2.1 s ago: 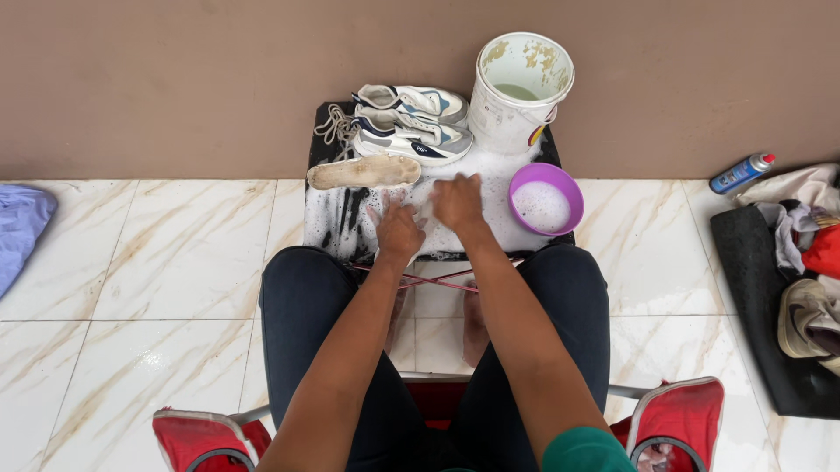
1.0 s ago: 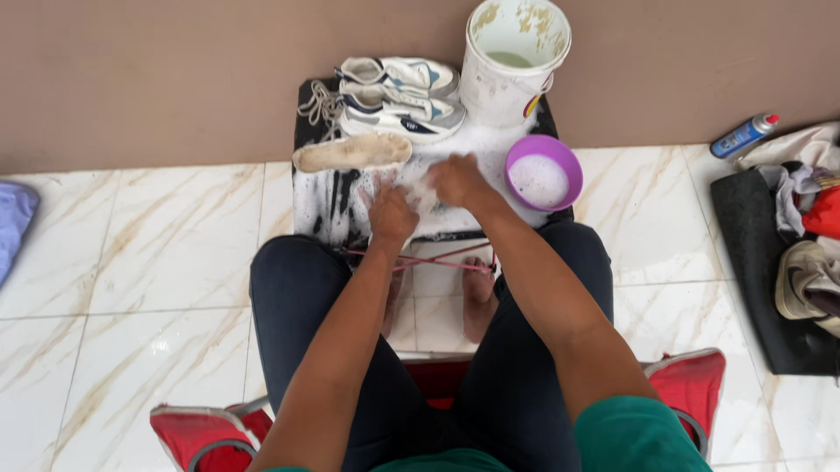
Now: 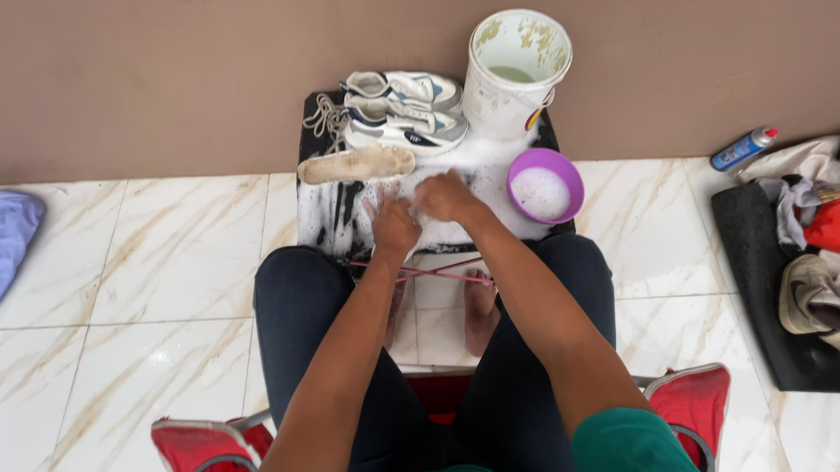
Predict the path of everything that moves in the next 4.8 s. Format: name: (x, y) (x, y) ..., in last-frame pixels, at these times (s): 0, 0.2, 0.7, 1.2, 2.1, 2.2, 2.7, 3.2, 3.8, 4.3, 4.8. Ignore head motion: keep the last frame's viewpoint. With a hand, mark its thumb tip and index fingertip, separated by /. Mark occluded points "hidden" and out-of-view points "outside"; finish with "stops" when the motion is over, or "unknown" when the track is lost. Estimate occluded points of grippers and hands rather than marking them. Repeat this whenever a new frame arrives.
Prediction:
soapy white insole: (419, 205) (421, 206) (419, 202) (420, 204) (423, 206) (424, 209) (427, 210) (429, 216) (436, 205) (427, 195) (411, 187)
small light blue scrub brush: hidden hidden hidden hidden hidden hidden hidden hidden hidden (471, 150) (440, 183)
left hand: (417, 219)/(411, 208) (416, 219)/(410, 207) (416, 221)/(411, 206) (420, 221)/(414, 208) (425, 229)/(417, 211) (424, 230)/(416, 213) (425, 231)/(418, 214) (429, 230)/(421, 213) (432, 220)/(419, 210) (419, 195)/(417, 188) (405, 165)/(400, 165)
right hand: (417, 204)/(417, 207) (432, 185)/(437, 189) (423, 191)/(419, 197) (417, 204)/(417, 212) (428, 201)/(424, 203) (436, 193)/(439, 195) (438, 196)/(441, 198) (426, 225)/(425, 228) (452, 180)/(460, 185) (465, 153)/(463, 150) (427, 194)/(435, 184)

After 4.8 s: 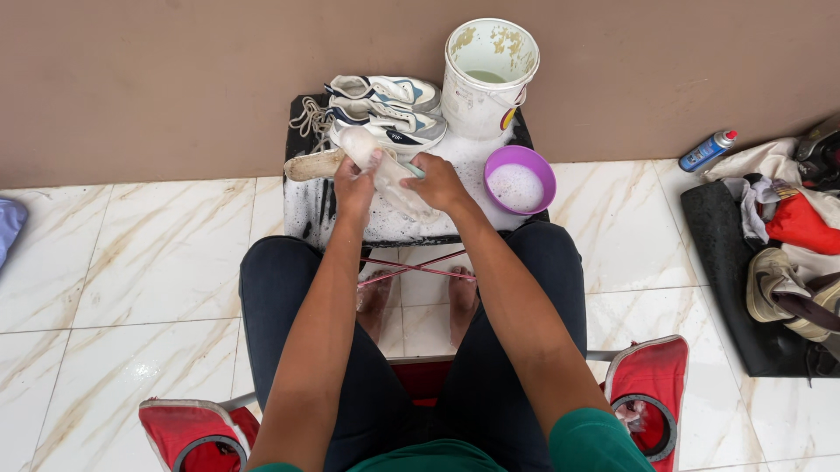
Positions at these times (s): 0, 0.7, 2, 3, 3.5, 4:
soapy white insole: (385, 173) (386, 186) (400, 195) stops
small light blue scrub brush: (413, 170) (418, 169) (401, 194) (413, 189) (418, 186) hidden
left hand: (378, 152)/(375, 153) (346, 170)/(339, 164) (390, 205)/(375, 202) (388, 210)/(376, 214) (372, 213)/(364, 210) (366, 215)/(362, 211)
right hand: (401, 181)/(408, 172) (415, 184)/(415, 169) (391, 198)/(392, 199) (396, 205)/(393, 203) (412, 190)/(409, 194) (425, 178)/(429, 180)

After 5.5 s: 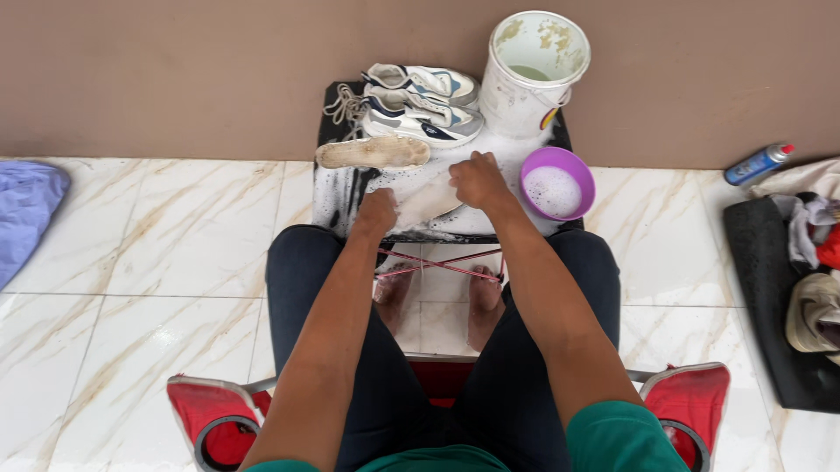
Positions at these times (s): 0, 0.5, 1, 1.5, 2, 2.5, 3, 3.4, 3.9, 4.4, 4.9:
soapy white insole: (428, 201) (421, 199) (436, 190) (433, 196) (438, 193) (435, 201) (442, 195) (443, 191) (435, 200) (435, 198) (420, 201)
left hand: (393, 208)/(394, 201) (393, 210)/(386, 208) (402, 221)/(398, 211) (409, 214)/(398, 205) (408, 219)/(398, 209) (408, 214)/(399, 207) (409, 217)/(399, 210) (409, 212)/(399, 206) (407, 215)/(399, 209) (409, 214)/(400, 209) (394, 205)/(384, 176)
right hand: (451, 184)/(456, 186) (420, 202)/(427, 205) (414, 207)/(413, 211) (427, 194)/(426, 196) (420, 207)/(419, 211) (452, 195)/(449, 194) (419, 231)/(415, 233) (422, 220)/(423, 226) (445, 196)/(439, 200) (450, 195)/(454, 194) (431, 217)/(435, 216)

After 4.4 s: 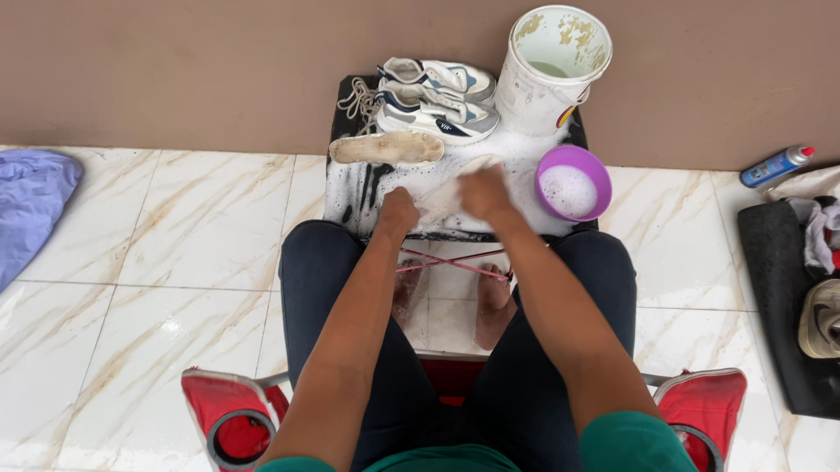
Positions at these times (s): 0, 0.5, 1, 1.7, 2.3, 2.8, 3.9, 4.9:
left hand: (418, 213)/(409, 207) (404, 204)/(394, 174) (440, 218)/(445, 210) (441, 212)/(437, 194) stops
right hand: (460, 195)/(463, 194) (440, 217)/(445, 216) (444, 199)/(446, 202) (473, 186)/(476, 191) (474, 183)/(478, 182) (443, 200)/(443, 204) (472, 181)/(475, 187) (467, 177)/(471, 182)

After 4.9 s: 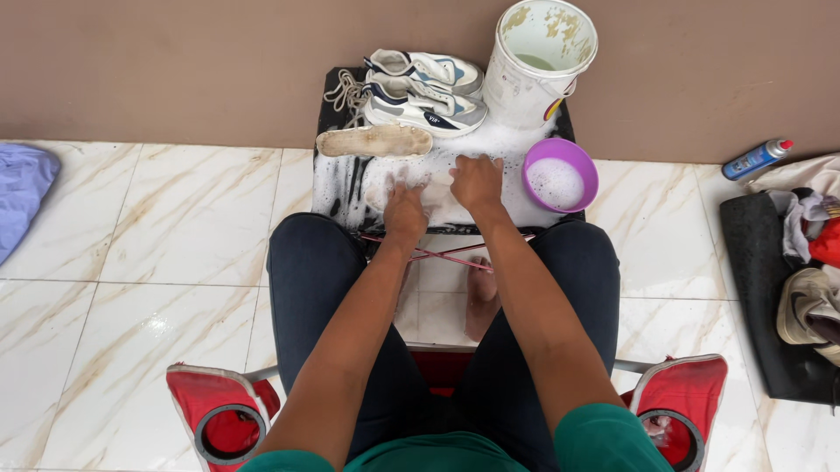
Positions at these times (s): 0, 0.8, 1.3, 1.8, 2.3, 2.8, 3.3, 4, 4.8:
small light blue scrub brush: hidden (425, 197) (460, 149) (440, 162) (431, 169) (427, 175) (425, 171) (438, 184) (448, 174)
right hand: (454, 170)/(459, 176) (423, 195)/(426, 200) (453, 143)/(455, 150) (434, 158)/(440, 166) (426, 168)/(433, 171) (422, 177)/(430, 179) (420, 175)/(427, 173) (431, 187)/(432, 185) (447, 176)/(447, 175)

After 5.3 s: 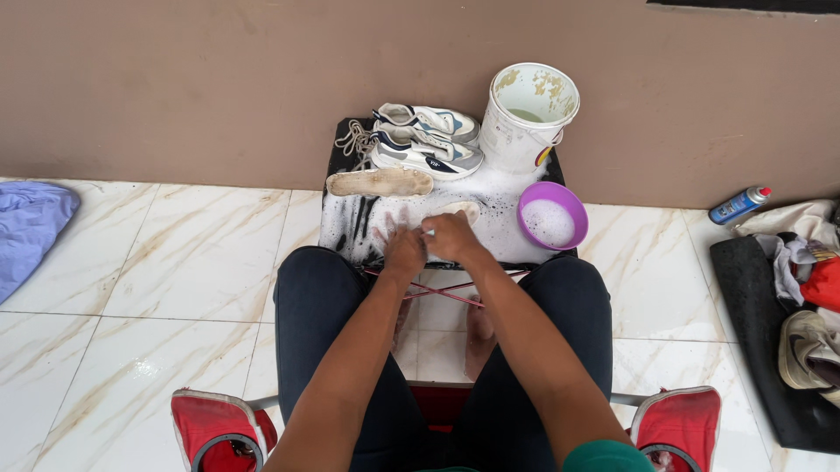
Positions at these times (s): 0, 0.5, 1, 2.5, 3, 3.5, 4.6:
small light blue scrub brush: (430, 232) hidden hidden (411, 233) (424, 222) stops
left hand: (427, 245)/(425, 231) (425, 245)/(421, 229) (424, 246)/(416, 218) (412, 247)/(394, 224) stops
right hand: (423, 235)/(422, 233) (442, 217)/(443, 218) (424, 233)/(427, 234) (405, 234)/(410, 240) (421, 223)/(422, 228) stops

